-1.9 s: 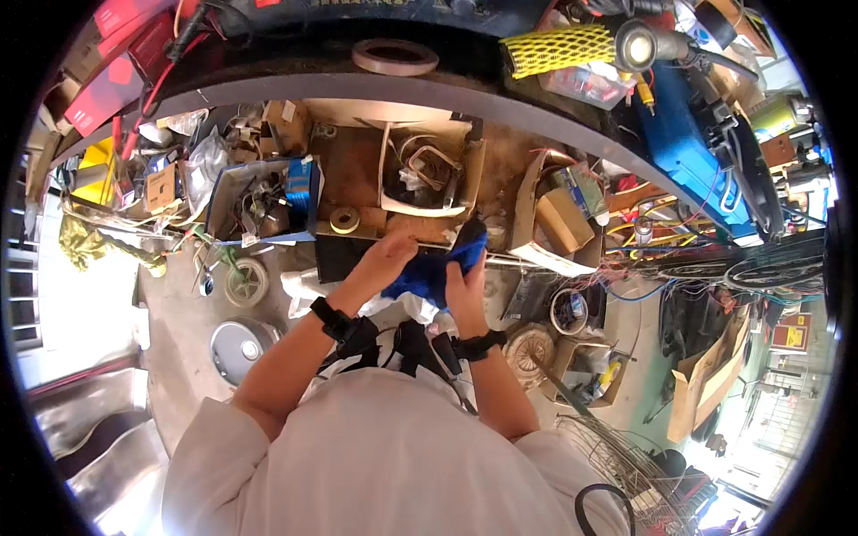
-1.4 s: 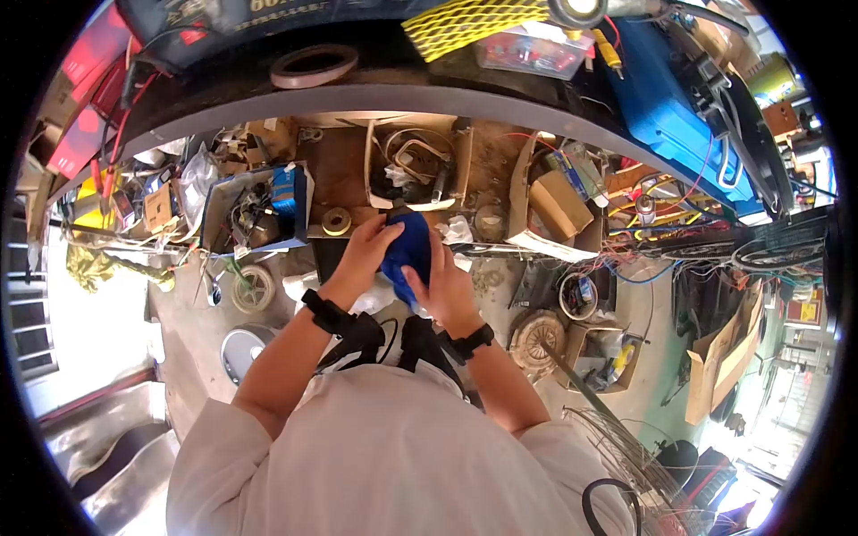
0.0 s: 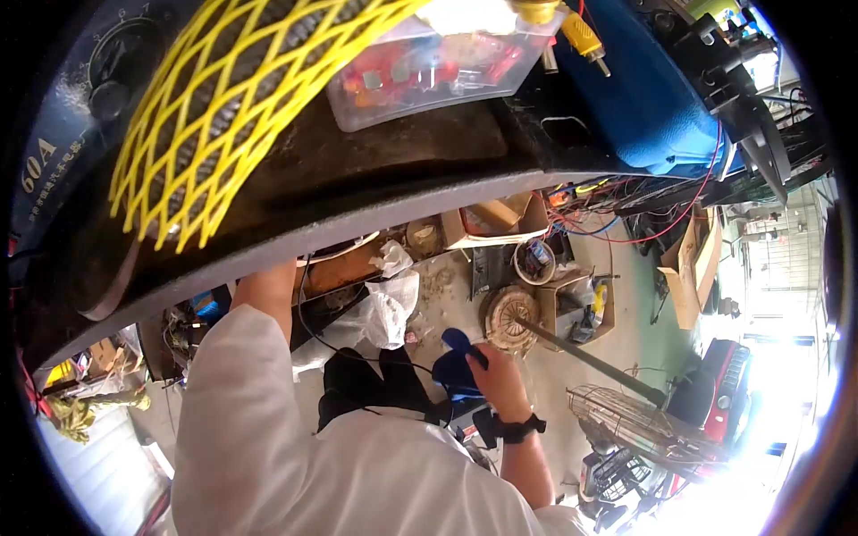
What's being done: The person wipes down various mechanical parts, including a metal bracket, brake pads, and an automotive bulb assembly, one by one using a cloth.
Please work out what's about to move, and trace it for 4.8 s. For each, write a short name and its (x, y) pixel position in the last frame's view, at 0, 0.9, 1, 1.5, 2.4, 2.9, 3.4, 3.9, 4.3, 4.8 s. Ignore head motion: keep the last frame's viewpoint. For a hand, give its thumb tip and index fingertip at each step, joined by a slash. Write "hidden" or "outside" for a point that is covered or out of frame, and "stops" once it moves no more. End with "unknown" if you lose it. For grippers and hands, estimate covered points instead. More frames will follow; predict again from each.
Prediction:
blue cloth: (460, 367) (629, 412) (611, 407) (602, 381) (620, 391) (571, 455) (428, 401) (357, 414) (335, 389) (352, 345)
grey slotted brake pad: hidden hidden hidden (767, 143) hidden (532, 458) (362, 408) (325, 374) (289, 332) (302, 329)
left hand: (292, 153)/(287, 156) (722, 325)/(745, 293) (790, 275)/(812, 248) (761, 174)/(773, 152) unknown
right hand: (471, 356)/(475, 350) (622, 395)/(650, 367) (595, 381)/(614, 364) (582, 389)/(588, 377) (602, 397)/(597, 391) (508, 474)/(542, 428) (365, 437)/(368, 382) (316, 420)/(316, 368) (365, 382)/(361, 343) (350, 292)/(358, 295)

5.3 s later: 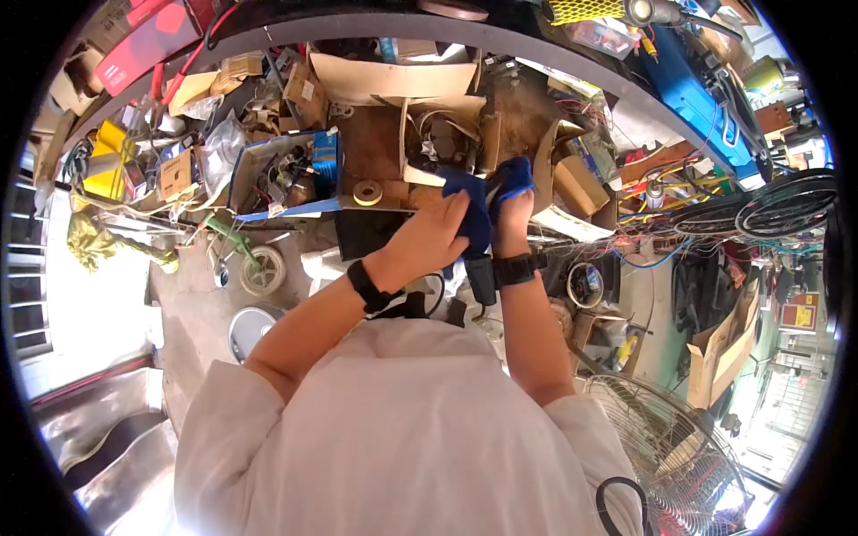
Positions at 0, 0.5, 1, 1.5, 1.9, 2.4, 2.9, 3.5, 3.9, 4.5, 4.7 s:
blue cloth: (480, 204) (481, 212) (479, 212) (469, 195) (472, 191) (477, 188) (470, 201) (453, 227) (447, 166) (444, 175) (493, 158)
grey slotted brake pad: (488, 188) (494, 182) (485, 167) (470, 167) (496, 156) (481, 142) (492, 156) (468, 194) hidden hidden hidden
left hand: (454, 235)/(459, 197) (457, 227)/(462, 181) (457, 217)/(472, 178) (447, 208)/(452, 173) (459, 202)/(451, 171) (456, 213)/(449, 167) (454, 203)/(457, 173) (444, 219)/(449, 205) (437, 174)/(439, 167) (436, 168)/(436, 160) (469, 163)/(473, 144)
right hand: (507, 172)/(497, 169) (525, 159)/(502, 168) (521, 162)/(492, 169) (502, 168)/(488, 163) (531, 159)/(508, 154) (499, 157)/(487, 158) (491, 186)/(491, 183) (478, 198)/(469, 199) (452, 146)/(453, 152) (476, 151)/(474, 150) (558, 146)/(533, 131)

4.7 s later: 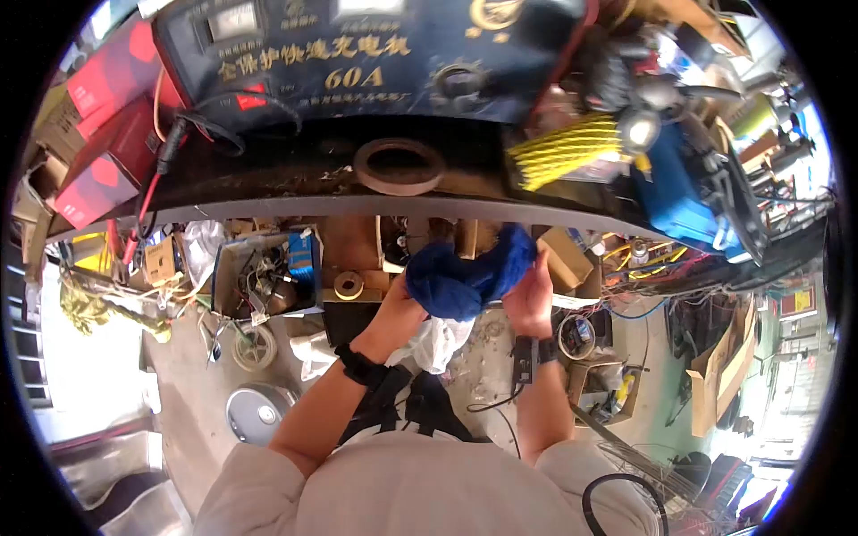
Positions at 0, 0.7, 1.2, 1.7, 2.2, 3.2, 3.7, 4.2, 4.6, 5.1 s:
blue cloth: (466, 277) (575, 355) (631, 387) (638, 383) (634, 379) (534, 367) (493, 348) (478, 318) (486, 306) (487, 310)
grey slotted brake pad: hidden (755, 211) (754, 218) (754, 225) (767, 151) (481, 305) (475, 328) (468, 296) stops
left hand: (440, 290)/(445, 266) (534, 300)/(541, 275) (782, 276)/(799, 245) (739, 227)/(754, 237) (790, 162)/(784, 139) (540, 352)/(572, 315) (426, 338)/(439, 317) (448, 312)/(457, 301) (468, 330)/(454, 301) (468, 324)/(456, 295)
right hand: (535, 252)/(507, 239) (565, 360)/(580, 335) (617, 376)/(629, 364) (632, 369)/(641, 363) (622, 366)/(630, 365) (533, 327)/(538, 303) (477, 349)/(499, 302) (489, 265)/(481, 264) (472, 271)/(475, 269) (451, 282)/(460, 278)

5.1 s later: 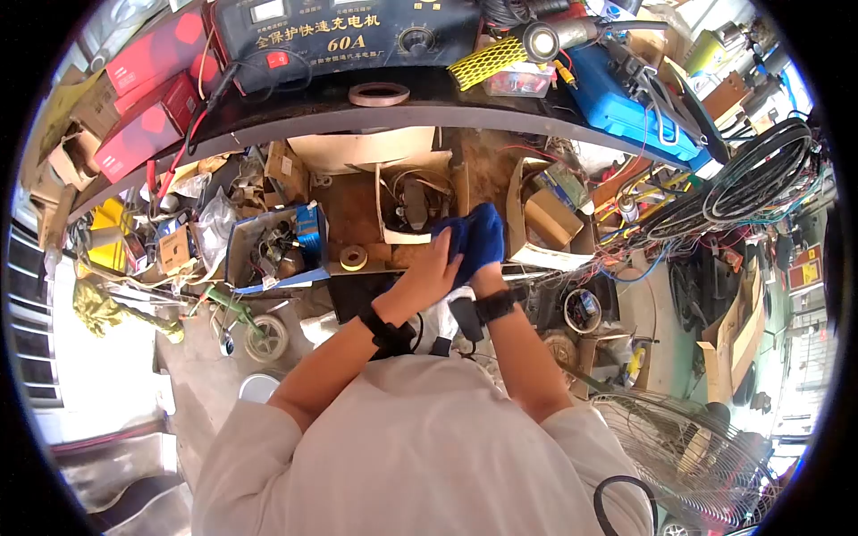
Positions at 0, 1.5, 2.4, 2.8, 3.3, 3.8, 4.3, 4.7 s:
blue cloth: (473, 241) (455, 265) (434, 247) (401, 244) (422, 242) (397, 255) (472, 248) (533, 270)
grey slotted brake pad: (457, 233) (462, 241) (431, 213) hidden hidden hidden (416, 203) (416, 203)
left hand: (455, 250)/(444, 227) (445, 253)/(437, 230) (411, 246)/(416, 242) (391, 240)/(394, 236) (405, 249)/(411, 247) (390, 250)/(387, 239) (404, 245)/(400, 239) (567, 163)/(575, 127)
right hand: (439, 219)/(447, 218) (467, 235)/(449, 223) (434, 233)/(435, 219) (410, 221)/(405, 207) (410, 235)/(408, 222) (394, 229)/(393, 219) (455, 248)/(457, 222) (501, 253)/(501, 237)

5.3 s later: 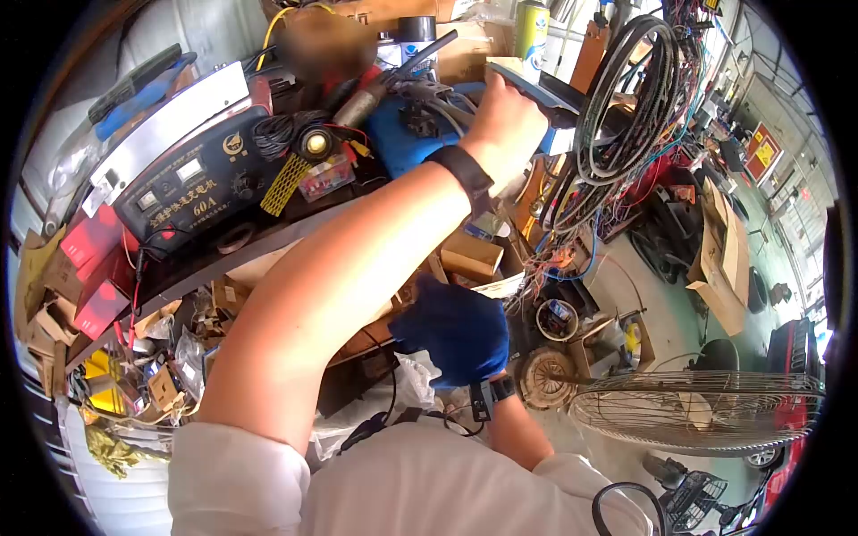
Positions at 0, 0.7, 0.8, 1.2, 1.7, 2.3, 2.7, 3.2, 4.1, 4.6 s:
blue cloth: (456, 331) (539, 326) (515, 316) (402, 334) (378, 333) (367, 334) (361, 326) (344, 310) (356, 315) (359, 312)
dark grey brake pad: (508, 181) (521, 281) (480, 296) hidden hidden hidden hidden hidden hidden hidden
left hand: (516, 128)/(512, 131) (491, 312)/(503, 296) (464, 341)/(478, 329) (373, 335)/(366, 313) (372, 333)/(379, 329) (357, 328)/(357, 326) (354, 327)/(348, 328) (341, 320)/(332, 313) (348, 327)/(340, 320) (354, 334)/(341, 325)
right hand: (434, 323)/(437, 310) (530, 306)/(518, 296) (502, 305)/(488, 297) (413, 295)/(390, 298) (376, 322)/(379, 305) (371, 305)/(375, 298) (363, 289)/(368, 287) (340, 289)/(351, 278) (371, 280)/(369, 288) (382, 279)/(372, 287)

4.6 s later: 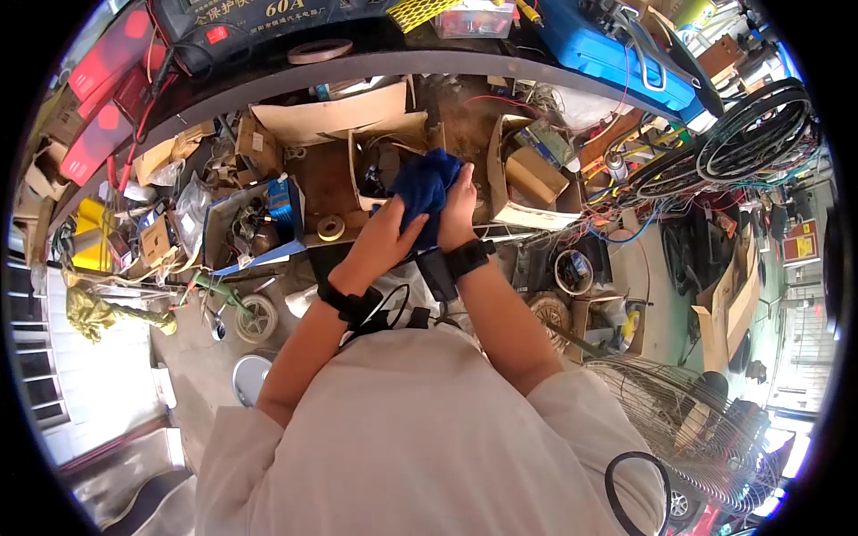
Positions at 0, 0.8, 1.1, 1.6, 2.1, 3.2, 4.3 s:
blue cloth: (425, 192) (409, 195) (410, 215) (431, 204) (441, 190) (444, 187) (513, 245)
left hand: (418, 215)/(404, 200) (403, 204)/(402, 196) (400, 196)/(390, 198) (391, 206)/(393, 191) (424, 198)/(413, 194) (428, 211)/(426, 199) (368, 159)/(354, 158)
right hand: (463, 163)/(443, 169) (432, 156)/(438, 164) (451, 168)/(437, 182) (473, 170)/(477, 148) (465, 166)/(462, 151) (481, 166)/(464, 161) (550, 232)/(543, 231)

